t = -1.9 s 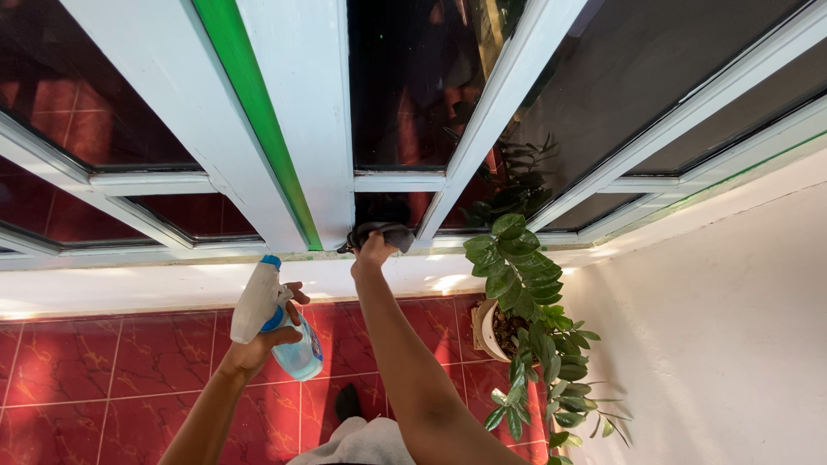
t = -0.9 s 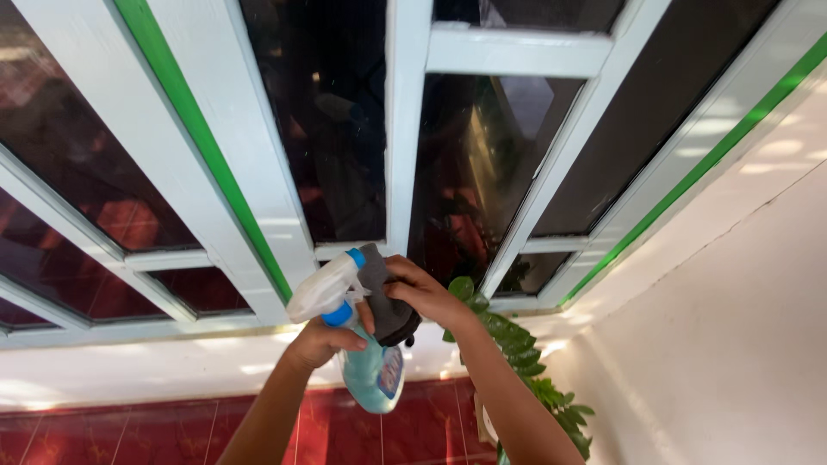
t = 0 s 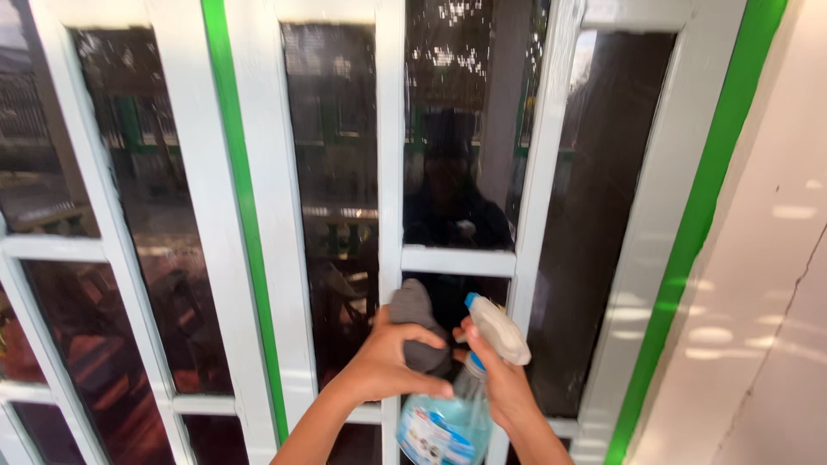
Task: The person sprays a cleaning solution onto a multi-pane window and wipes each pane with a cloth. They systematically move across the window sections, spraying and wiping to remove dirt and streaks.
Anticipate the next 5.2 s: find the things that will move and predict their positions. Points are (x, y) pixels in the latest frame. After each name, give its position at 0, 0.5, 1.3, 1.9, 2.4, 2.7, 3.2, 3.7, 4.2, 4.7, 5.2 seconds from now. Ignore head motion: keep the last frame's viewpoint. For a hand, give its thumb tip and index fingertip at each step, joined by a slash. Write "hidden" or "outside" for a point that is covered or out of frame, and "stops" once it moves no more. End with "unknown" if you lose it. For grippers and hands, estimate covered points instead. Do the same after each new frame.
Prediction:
clear spray bottle with blue cleaner: (457, 403) (475, 250) (519, 3) (544, 187) (560, 289) (552, 324) (482, 330) (423, 342) (402, 316) (387, 303) (391, 302)
dark grey cleaning cloth: (419, 325) (339, 243) (347, 177) (342, 211) (348, 247) (346, 267) (435, 270) (450, 307) (544, 160) (435, 93) (452, 239)
left hand: (444, 386)/(431, 347) (366, 236)/(363, 237) (376, 170)/(377, 175) (370, 209)/(368, 212) (379, 253)/(375, 253) (379, 275)/(375, 272) (481, 340)/(457, 292) (436, 299)/(428, 272) (397, 269)/(403, 275) (380, 252)/(388, 243) (389, 252)/(391, 249)
right hand: (473, 331)/(470, 320) (492, 153)/(486, 146) outside (592, 49)/(566, 65) (572, 181)/(552, 190) (557, 230)/(540, 230) (460, 242)/(482, 233) (447, 275)/(438, 249) (535, 168)/(566, 158) (414, 146)/(406, 106) (450, 278)/(428, 262)

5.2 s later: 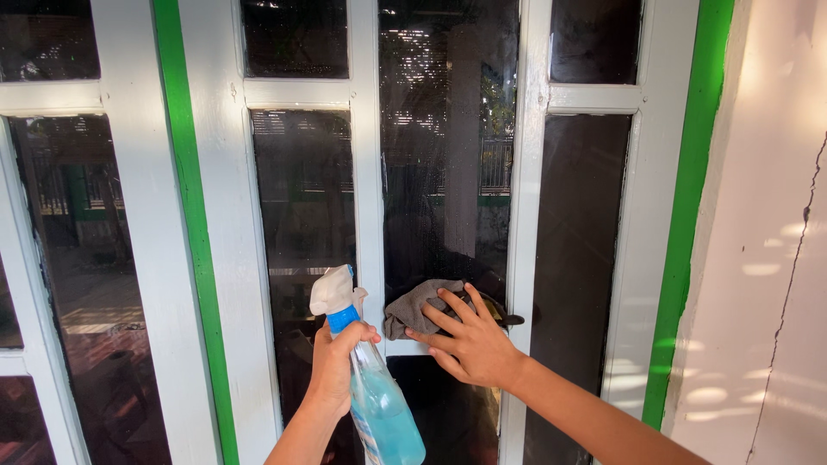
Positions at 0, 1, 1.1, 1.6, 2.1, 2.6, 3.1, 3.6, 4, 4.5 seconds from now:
clear spray bottle with blue cleaner: (371, 385) (376, 265) (377, 246) (384, 164) (387, 154) (392, 158) (389, 164) (384, 185) (382, 191) (380, 196)
dark grey cleaning cloth: (433, 307) (436, 178) (432, 178) outside outside outside outside (433, 128) outside (470, 113)
left hand: (366, 327)/(369, 323) (367, 195)/(370, 199) (368, 176)/(370, 186) (370, 85)/(371, 100) (375, 75)/(381, 88) (383, 80)/(377, 100) (384, 89)/(383, 101) (375, 110)/(383, 119) (374, 119)/(382, 120) (374, 129)/(382, 142)
right hand: (433, 351)/(409, 334) (432, 212)/(406, 190) (433, 213)/(406, 191) (407, 22)/outside outside outside outside (450, 167)/(405, 147) outside (451, 156)/(451, 99)

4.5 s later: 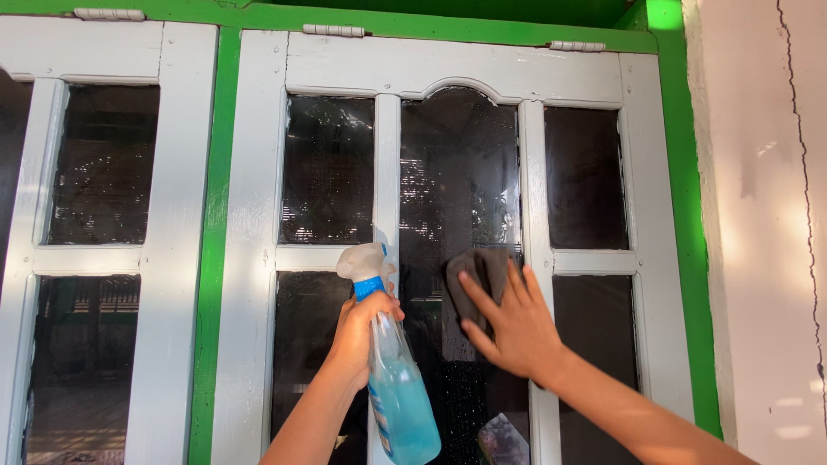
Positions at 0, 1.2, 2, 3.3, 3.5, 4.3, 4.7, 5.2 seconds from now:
clear spray bottle with blue cleaner: (393, 369) (372, 425) (371, 454) outside outside outside outside outside
dark grey cleaning cloth: (481, 283) (441, 308) (481, 441) (438, 359) (489, 269) outside outside outside
left hand: (389, 301)/(395, 310) (374, 357)/(389, 334) (370, 380)/(390, 347) outside/(366, 425) outside/(372, 428) outside outside outside
right hand: (464, 323)/(462, 271) (465, 347)/(424, 324) outside (461, 408)/(415, 376) (475, 307)/(462, 257) outside outside outside

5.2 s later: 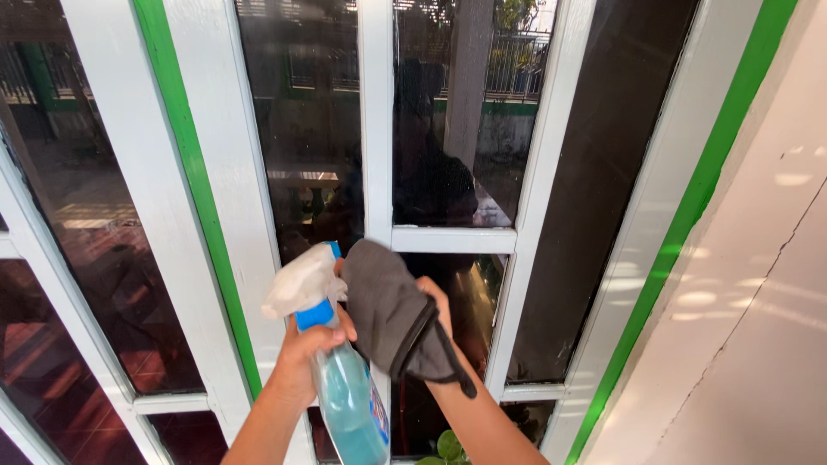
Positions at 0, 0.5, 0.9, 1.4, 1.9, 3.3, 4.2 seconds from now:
clear spray bottle with blue cleaner: (340, 371) (367, 428) (405, 422) (437, 431) (441, 411) outside outside
dark grey cleaning cloth: (394, 314) (388, 373) (389, 354) (351, 396) (342, 402) (336, 423) (423, 431)
left hand: (333, 336)/(346, 301) (372, 393)/(373, 370) (437, 395)/(413, 356) (388, 416)/(376, 402) (365, 412)/(360, 405) (363, 433)/(356, 425) (408, 463)/(401, 400)
right hand: (408, 287)/(391, 290) (388, 354)/(401, 306) (391, 382)/(407, 349) (449, 361)/(440, 350) (455, 346)/(448, 344) (436, 437)/(445, 445) (417, 435)/(414, 402)

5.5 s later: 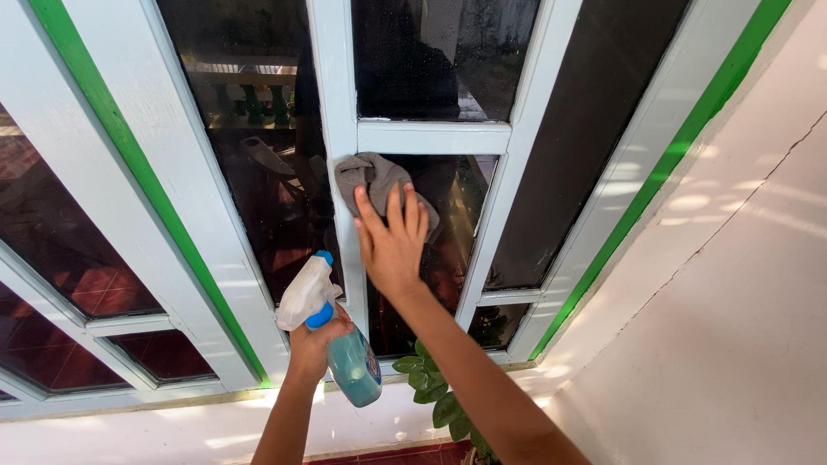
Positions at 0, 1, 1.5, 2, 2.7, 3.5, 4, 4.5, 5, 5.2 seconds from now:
clear spray bottle with blue cleaner: (339, 344) (334, 349) (337, 359) (341, 363) (350, 363) (351, 359) (347, 362) (342, 363) (333, 370) (333, 374)
dark grey cleaning cloth: (381, 189) (385, 243) (442, 170) (382, 243) (441, 181) (422, 179) (394, 299) (400, 212) (377, 312) (382, 338)
left hand: (343, 325)/(344, 308) (337, 333)/(336, 312) (342, 344)/(341, 326) (348, 345)/(344, 319) (360, 348)/(356, 322) (361, 348)/(359, 319) (356, 350)/(349, 300) (352, 357)/(342, 300) (341, 362)/(329, 308) (341, 366)/(329, 312)
right hand: (357, 221)/(362, 188) (392, 275)/(374, 253) (444, 190)/(441, 161) (379, 268)/(354, 257) (442, 206)/(440, 176) (421, 209)/(420, 177) (407, 312)/(387, 304) (401, 236)/(393, 210) (391, 325)/(368, 318) (395, 347)/(373, 343)

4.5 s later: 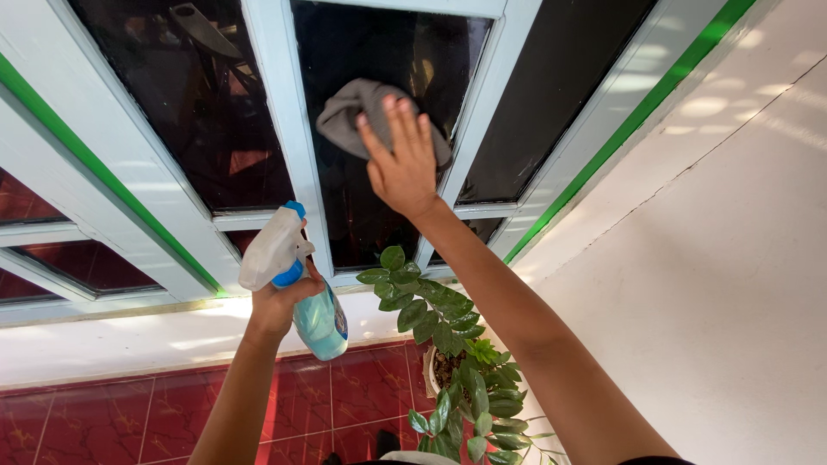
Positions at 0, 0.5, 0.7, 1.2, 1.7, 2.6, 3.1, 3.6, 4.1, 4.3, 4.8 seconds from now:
clear spray bottle with blue cleaner: (308, 296) (299, 302) (299, 306) (294, 317) (297, 316) (310, 317) (329, 329) (321, 316) (319, 308) (337, 317) (430, 296)
dark grey cleaning cloth: (375, 123) (351, 238) (358, 264) (370, 285) (392, 280) (396, 238) (366, 91) (470, 89) (367, 234) (375, 277) (408, 208)
left hand: (319, 289)/(306, 226) (308, 293)/(292, 235) (308, 298)/(293, 240) (302, 312)/(288, 253) (306, 312)/(297, 253) (323, 317)/(313, 255) (345, 320)/(336, 258) (338, 308)/(329, 244) (326, 293)/(326, 265) (326, 302)/(332, 239) (457, 280)/(455, 250)
right hand: (376, 154)/(366, 120) (367, 252)/(341, 245) (371, 274)/(348, 269) (384, 299)/(365, 295) (413, 295)/(403, 291) (415, 246)/(398, 235) (410, 115)/(365, 82) (460, 123)/(480, 83) (377, 241)/(362, 216) (367, 254)/(352, 241) (406, 300)/(445, 220)

